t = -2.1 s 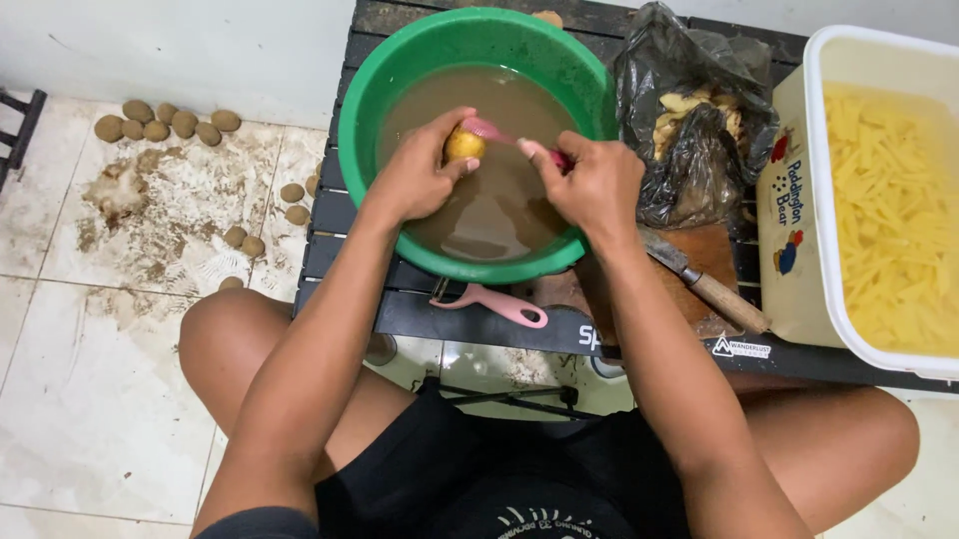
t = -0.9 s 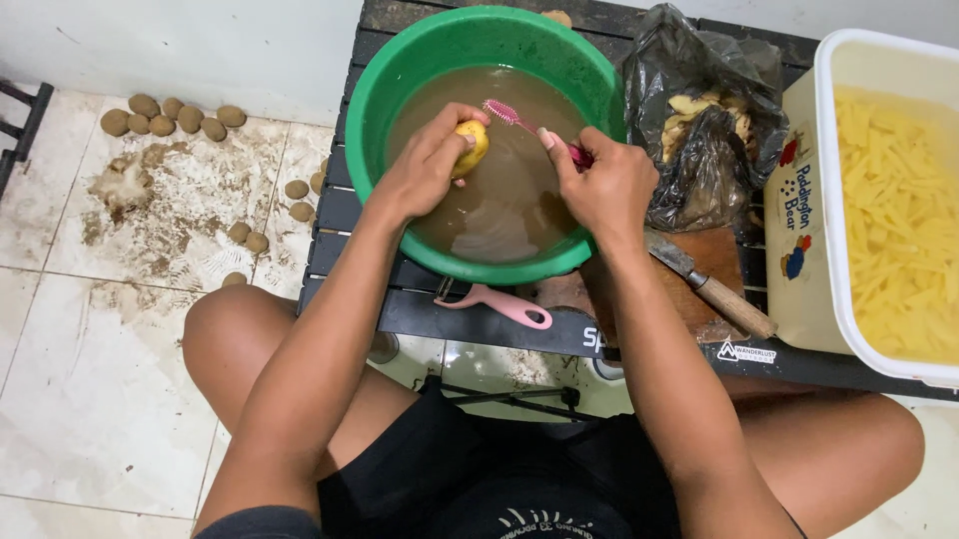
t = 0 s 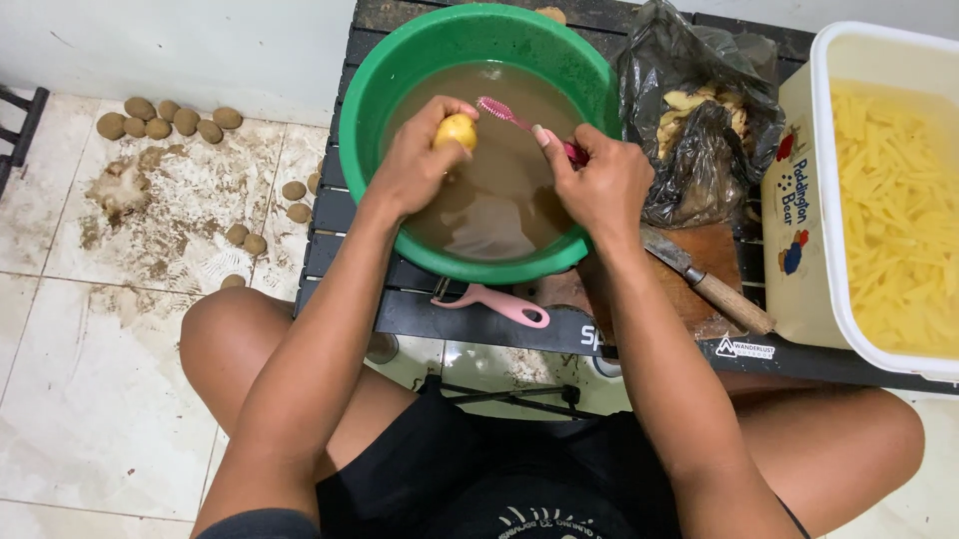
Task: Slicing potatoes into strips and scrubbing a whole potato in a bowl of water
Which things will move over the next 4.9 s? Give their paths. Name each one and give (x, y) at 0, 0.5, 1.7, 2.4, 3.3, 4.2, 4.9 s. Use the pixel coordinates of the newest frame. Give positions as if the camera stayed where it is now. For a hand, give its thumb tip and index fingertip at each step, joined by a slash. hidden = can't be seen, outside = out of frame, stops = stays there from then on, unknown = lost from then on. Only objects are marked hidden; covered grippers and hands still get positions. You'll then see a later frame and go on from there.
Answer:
whole yellow potato: (456, 135) (453, 123) (451, 157) (468, 149) (463, 145) (467, 158) (469, 175)
pink toothbrush: (530, 129) (525, 142) (518, 148) (526, 132) (533, 126) (509, 159) (509, 154)
left hand: (460, 155)/(473, 121) (472, 133)/(468, 94) (444, 132)/(466, 125) (468, 179)/(470, 115) (460, 142)/(457, 136) (446, 134)/(444, 174) (451, 140)/(456, 184)
right hand: (544, 134)/(577, 161) (537, 143)/(569, 175) (528, 152)/(557, 176) (540, 144)/(575, 165) (548, 138)/(575, 163) (518, 154)/(548, 171) (531, 117)/(553, 142)

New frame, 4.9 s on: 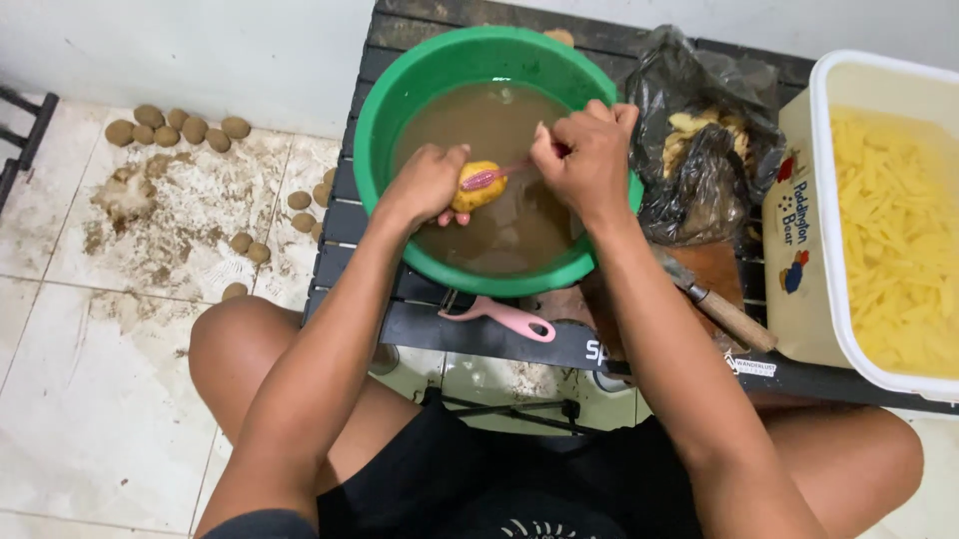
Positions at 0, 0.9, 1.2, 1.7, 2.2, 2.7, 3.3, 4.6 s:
whole yellow potato: (478, 186) (480, 186) (479, 188) (479, 190) (483, 175) (485, 169) (479, 167) (473, 164)
pink toothbrush: (518, 166) (531, 158) (525, 167) (521, 182) (535, 152) stops
left hand: (461, 151)/(465, 194) (460, 153)/(460, 197) (470, 154)/(476, 193) (487, 161)/(475, 198) (480, 150)/(488, 172) (477, 200)/(507, 146) (465, 195)/(492, 153) (466, 192)/(483, 146)
right hand: (541, 131)/(562, 156) (552, 116)/(572, 140) (538, 122)/(558, 143) (527, 138)/(549, 162) (553, 112)/(570, 146) stops

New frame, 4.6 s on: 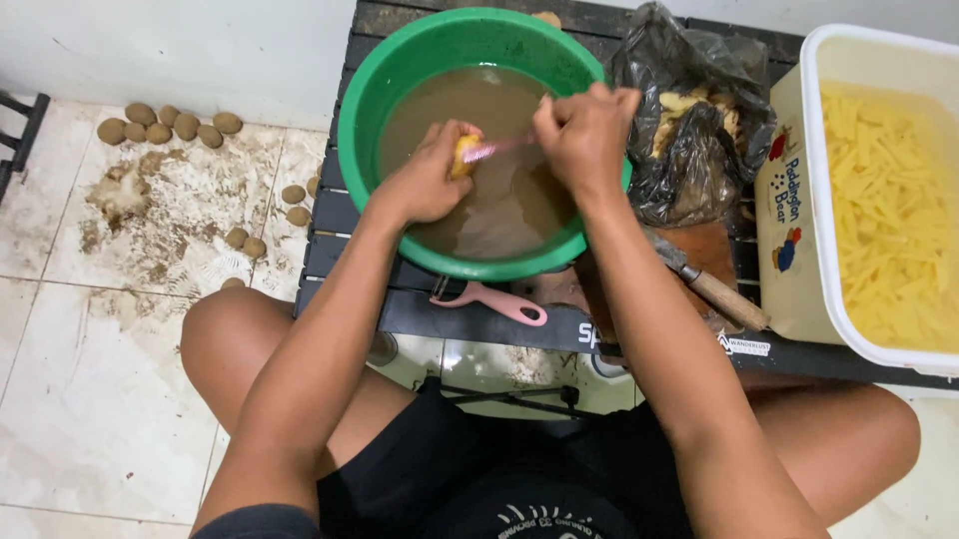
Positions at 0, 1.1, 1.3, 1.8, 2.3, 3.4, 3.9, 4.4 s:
left hand: (459, 183)/(474, 136) (454, 177)/(451, 129) (451, 182)/(450, 140) (464, 182)/(442, 145) (456, 188)/(440, 162) (461, 178)/(469, 137) (465, 181)/(466, 137) (480, 179)/(452, 134)
right hand: (545, 102)/(547, 137) (561, 93)/(571, 119) (563, 93)/(571, 124) (558, 99)/(569, 132) (558, 102)/(567, 131) (547, 95)/(563, 127) (532, 100)/(554, 126) (543, 96)/(557, 132)

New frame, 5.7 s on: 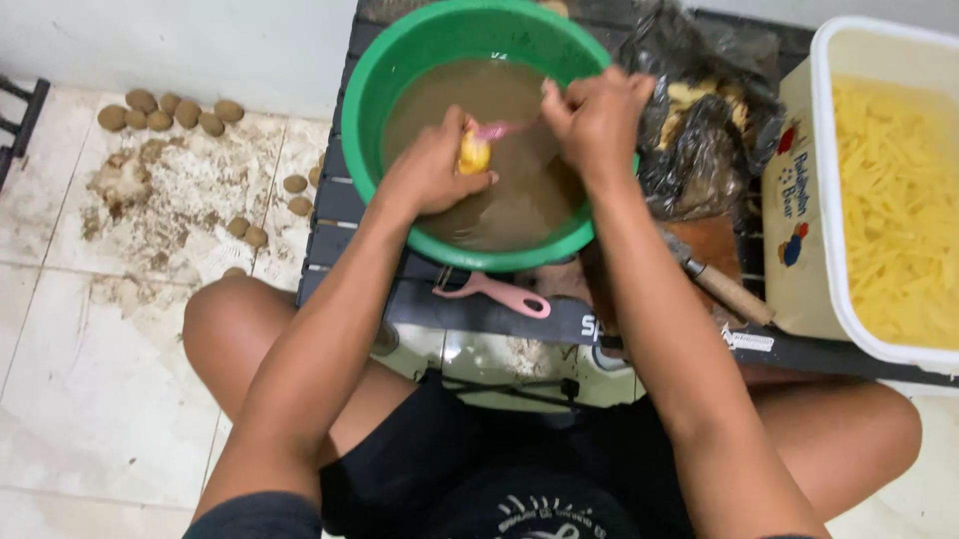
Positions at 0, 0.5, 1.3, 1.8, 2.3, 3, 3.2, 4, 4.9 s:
pink toothbrush: (529, 124) (553, 102) (552, 103) (547, 109) (527, 135) (534, 119) (534, 119) (538, 115) (533, 121)
left hand: (488, 179)/(467, 131) (470, 150)/(489, 126) (472, 154)/(488, 130) (472, 169)/(487, 132) (478, 180)/(482, 141) (467, 181)/(458, 131) (461, 177)/(464, 129) (468, 172)/(455, 112) (450, 132)/(476, 122)
right hand: (547, 88)/(568, 119) (580, 70)/(589, 119) (575, 73)/(590, 124) (570, 77)/(580, 125) (545, 94)/(556, 129) (558, 86)/(571, 120) (558, 87)/(573, 119) (562, 86)/(573, 125) (554, 85)/(570, 124)

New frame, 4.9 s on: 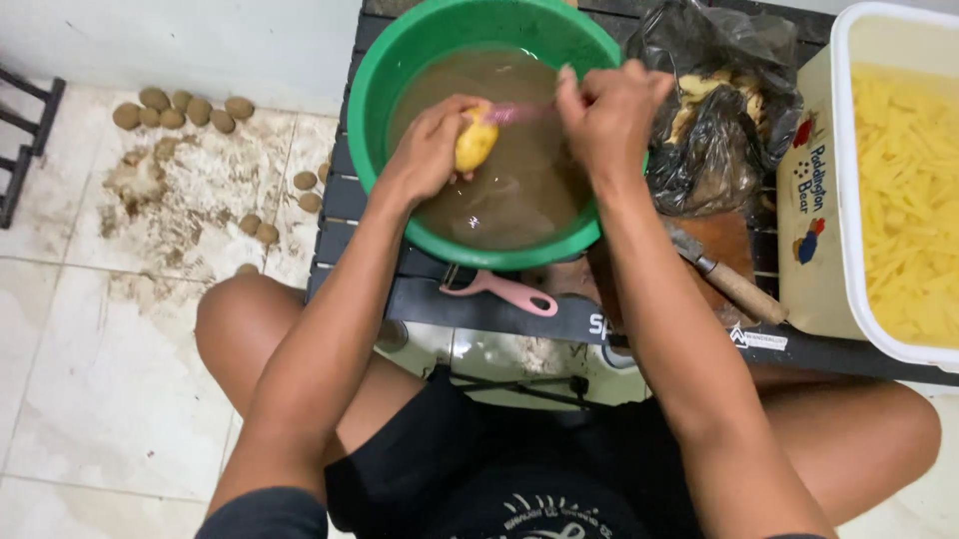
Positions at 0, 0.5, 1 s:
left hand: (458, 122)/(485, 112) (462, 114)/(485, 128) (484, 168)/(491, 108)
right hand: (565, 74)/(581, 113) (544, 85)/(567, 121) (563, 75)/(574, 114)

